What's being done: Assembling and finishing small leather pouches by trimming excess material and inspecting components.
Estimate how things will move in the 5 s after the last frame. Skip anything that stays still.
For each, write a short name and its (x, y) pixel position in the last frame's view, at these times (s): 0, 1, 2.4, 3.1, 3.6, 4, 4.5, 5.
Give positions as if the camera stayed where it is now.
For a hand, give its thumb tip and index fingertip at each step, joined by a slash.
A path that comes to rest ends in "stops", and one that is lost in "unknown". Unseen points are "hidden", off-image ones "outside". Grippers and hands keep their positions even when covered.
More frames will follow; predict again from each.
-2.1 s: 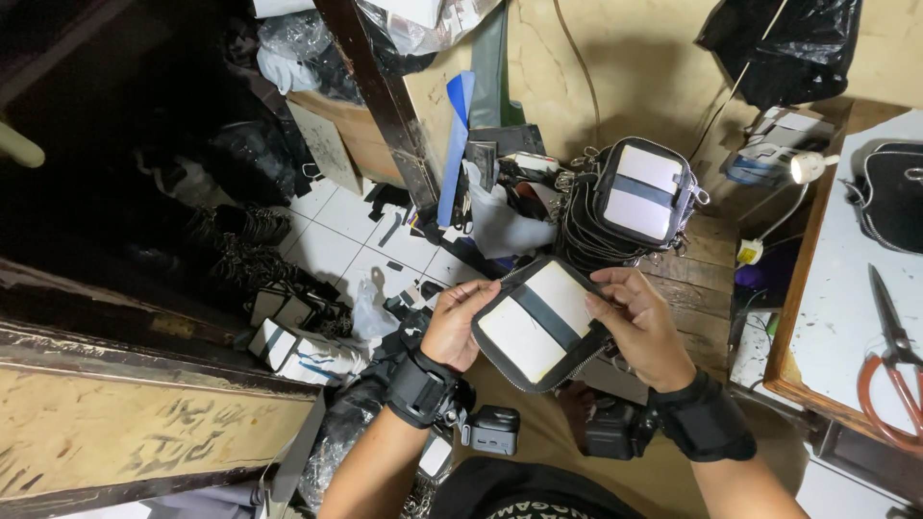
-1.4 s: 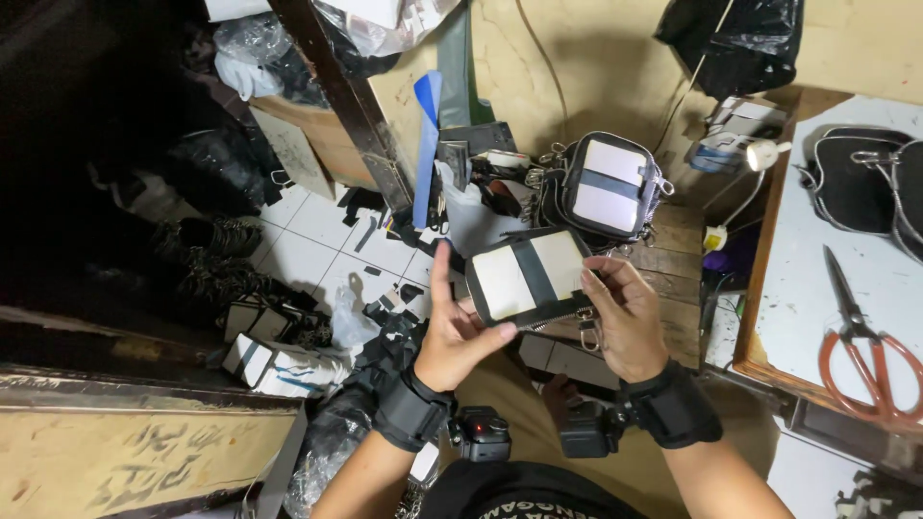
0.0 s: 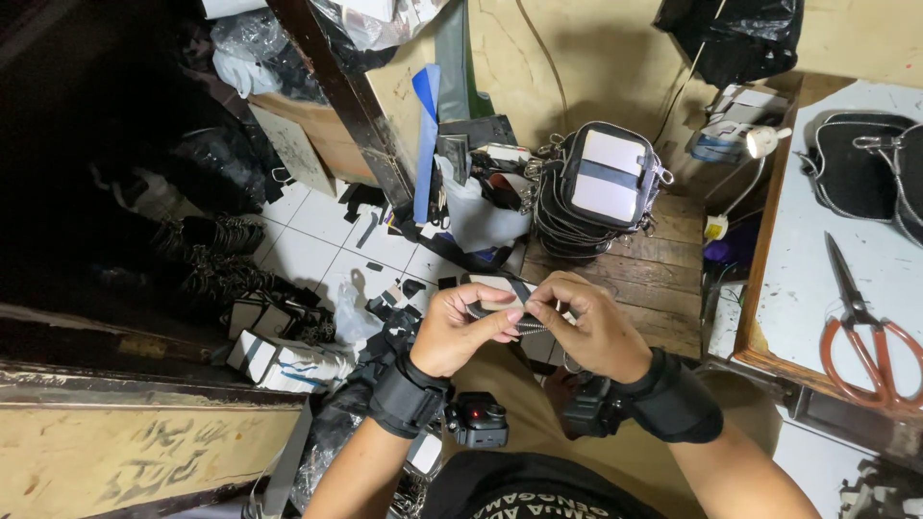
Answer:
black leather pouch panel with white backing and zipper: (506, 300) (515, 322) (505, 307) (500, 291) (521, 294) (511, 281) (504, 280) (502, 278)
large scissors with orange handles: (858, 317) (858, 317) (858, 317) (858, 317) (853, 313) (824, 348) (616, 369) (611, 365)
left hand: (518, 314)/(514, 299) (519, 315)/(515, 311) (512, 312)/(507, 304) (483, 308)/(482, 295) (505, 310)/(507, 296) (507, 303)/(508, 286) stops
right hand: (532, 305)/(531, 313) (536, 318)/(533, 321) (532, 319)/(532, 320) (750, 314)/(757, 302) (844, 340)/(871, 323) (818, 373)/(835, 328) (622, 405)/(611, 344) (616, 397)/(604, 344)

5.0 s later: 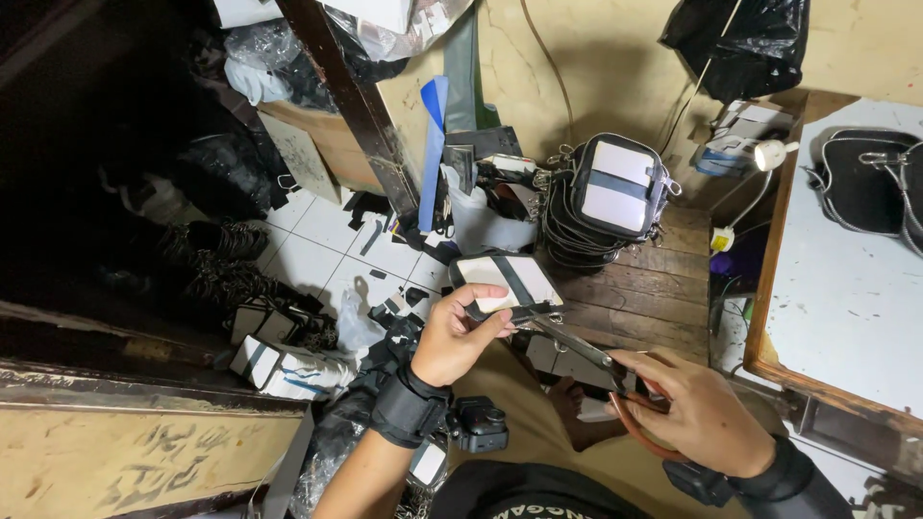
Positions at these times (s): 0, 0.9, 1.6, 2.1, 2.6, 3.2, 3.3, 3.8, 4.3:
black leather pouch panel with white backing and zipper: (506, 284) (509, 287) (533, 291) (545, 273) (541, 276) (521, 283) (510, 298) (518, 297) (526, 291)
large scissors with orange handles: (613, 372) (602, 367) (627, 293) (637, 284) (630, 279) (587, 295) (584, 299) (572, 305) (595, 283)
left hand: (508, 313)/(507, 295) (511, 317)/(510, 299) (504, 316)/(506, 296) (547, 333)/(540, 303) (523, 323)/(535, 304) (510, 317)/(521, 318) (509, 319)/(521, 320) (518, 324)/(526, 332) (525, 323)/(526, 336)
right hand: (617, 405)/(606, 351) (614, 395)/(598, 349) (594, 306)/(596, 296) (593, 299)/(613, 278) (590, 296)/(604, 283) (565, 327)/(574, 297) (559, 322)/(565, 294) (555, 321)/(562, 300) (558, 310)/(570, 281)

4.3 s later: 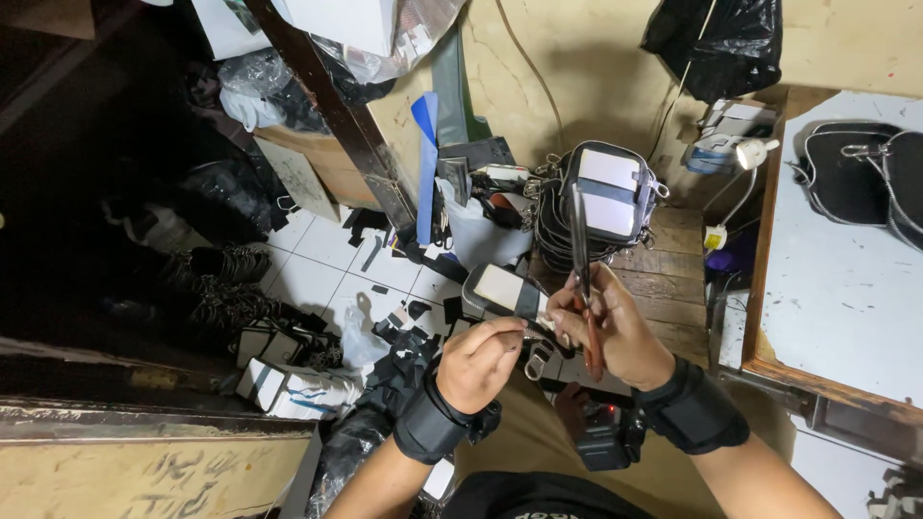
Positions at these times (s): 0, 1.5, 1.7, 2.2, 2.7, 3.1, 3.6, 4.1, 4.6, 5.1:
black leather pouch panel with white backing and zipper: (519, 298) (519, 303) (519, 307) (518, 317) (517, 319) (516, 320) (514, 322) (528, 310) (526, 298) (528, 300)
large scissors with orange handles: (584, 288) (578, 305) (563, 318) (556, 325) (563, 321) (563, 325) (558, 320) (588, 319) (576, 321) (571, 324)
left hand: (519, 331)/(521, 343) (510, 335)/(512, 347) (514, 334)/(514, 348) (519, 333)/(517, 346) (519, 334)/(515, 351) (520, 337)/(513, 353) (517, 334)/(519, 340) (485, 299)/(486, 295) stops
right hand: (552, 316)/(562, 287) (544, 333)/(556, 301) (538, 334)/(547, 315) (538, 335)/(547, 318) (535, 340)/(545, 315) (541, 345)/(548, 320) (546, 338)/(548, 313) (576, 350)/(592, 309) (593, 330)/(583, 310) (565, 339)/(578, 310)

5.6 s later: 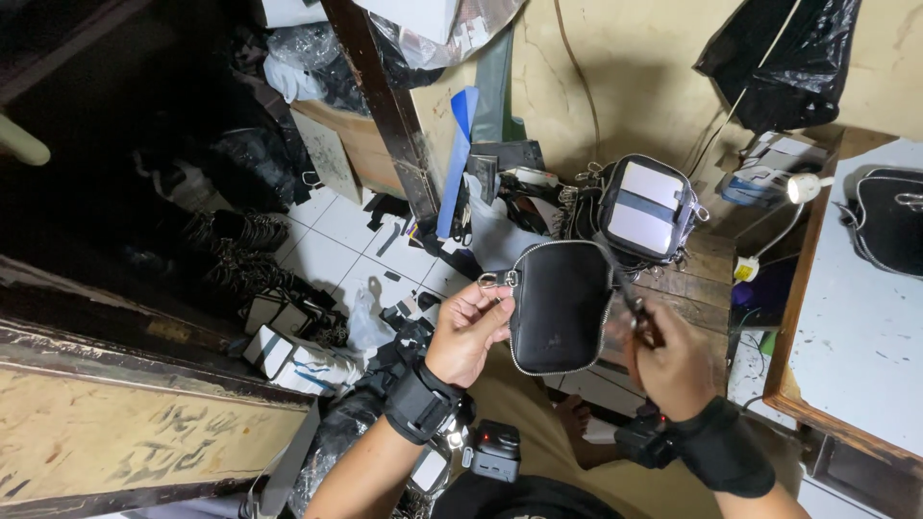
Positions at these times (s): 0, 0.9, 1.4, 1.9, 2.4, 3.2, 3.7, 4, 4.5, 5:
black leather pouch panel with white backing and zipper: (560, 307) (582, 339) (581, 339) (586, 336) (584, 337) (584, 341) (584, 340) (586, 341) (583, 338) (588, 332)
large scissors with orange handles: (636, 317) (661, 322) (658, 322) (660, 305) (659, 312) (659, 312) (666, 315) (665, 315) (669, 319) (673, 322)
left hand: (509, 302)/(510, 294) (537, 342)/(543, 331) (540, 337)/(545, 338) (539, 346)/(545, 336) (540, 345)/(543, 337) (542, 352)/(545, 338) (526, 342)/(537, 333) (531, 347)/(537, 338) (529, 331)/(528, 324) (521, 317)/(526, 308)
right hand: (618, 322)/(629, 312) (619, 313)/(653, 301) (619, 312)/(648, 300) (620, 309)/(648, 292) (620, 313)/(651, 297) (618, 315)/(644, 302) (625, 315)/(654, 301) (626, 315)/(654, 303) (629, 315)/(657, 303) (633, 316)/(664, 305)

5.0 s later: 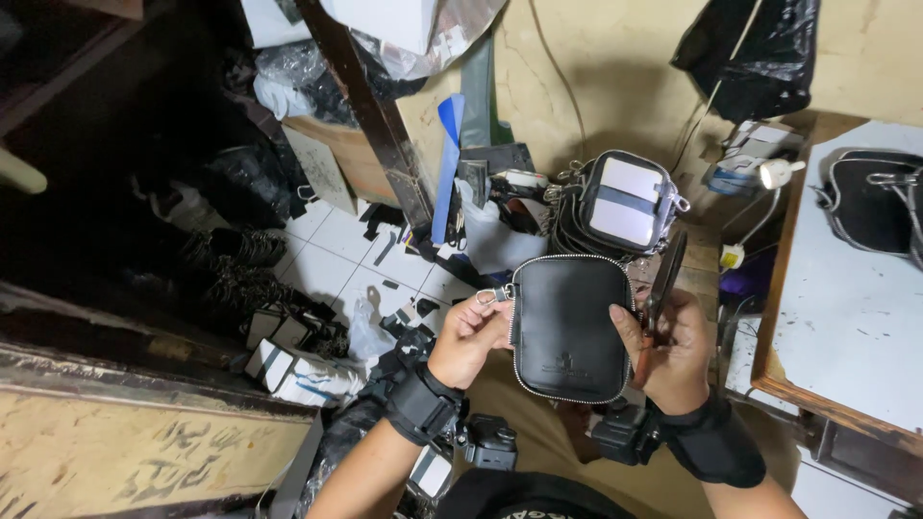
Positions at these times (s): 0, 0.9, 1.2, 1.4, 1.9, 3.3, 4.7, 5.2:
black leather pouch panel with white backing and zipper: (573, 327) (672, 297) (818, 253) outside outside stops
large scissors with orange handles: (653, 313) (820, 340) outside outside (913, 392) (744, 335) (725, 321) (703, 320)
black leather pouch panel with white backing and zipper: (626, 200) (626, 200) (626, 200) (626, 200) (626, 200) (620, 206) (592, 336) (574, 325)
left hand: (507, 316)/(512, 308) (611, 317)/(603, 316) (748, 274)/(732, 273) (879, 204)/(844, 218) (647, 215)/(651, 201) (612, 254)/(602, 243) (556, 314)/(559, 303) (524, 328)/(485, 276)
right hand: (615, 309)/(643, 297) (768, 334)/(800, 327) (914, 386)/outside outside (869, 390)/(904, 384) (713, 345)/(722, 324) (681, 332)/(695, 312) (647, 328)/(674, 320)

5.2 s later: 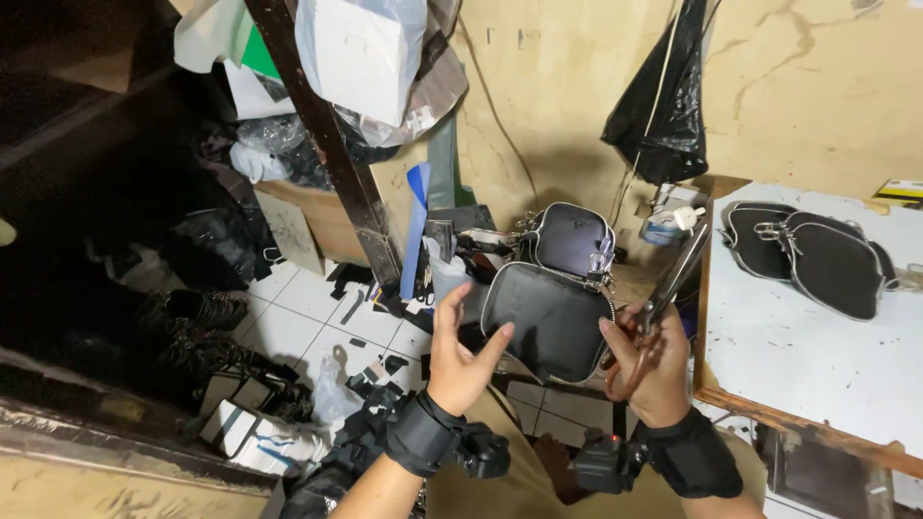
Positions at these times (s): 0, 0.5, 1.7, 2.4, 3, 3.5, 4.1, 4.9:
large scissors with orange handles: (649, 314) (569, 365) (627, 323) (607, 323) (611, 320) (587, 323) stops
black leather pouch panel with white backing and zipper: (547, 320) (541, 292) (590, 299) (574, 297) (545, 297) (553, 299) (553, 310) (561, 300)
left hand: (505, 328)/(470, 286) (545, 325)/(536, 322) (544, 345)/(553, 326) (545, 347)/(542, 326) (518, 308)/(515, 319) (529, 317)/(531, 317) stops
right hand: (607, 326)/(627, 317) (563, 373)/(561, 357) (584, 319)/(606, 316) (569, 329)/(582, 319) (568, 323)/(586, 310) (553, 332)/(564, 320) (553, 331)/(565, 315) (553, 339)/(562, 322)

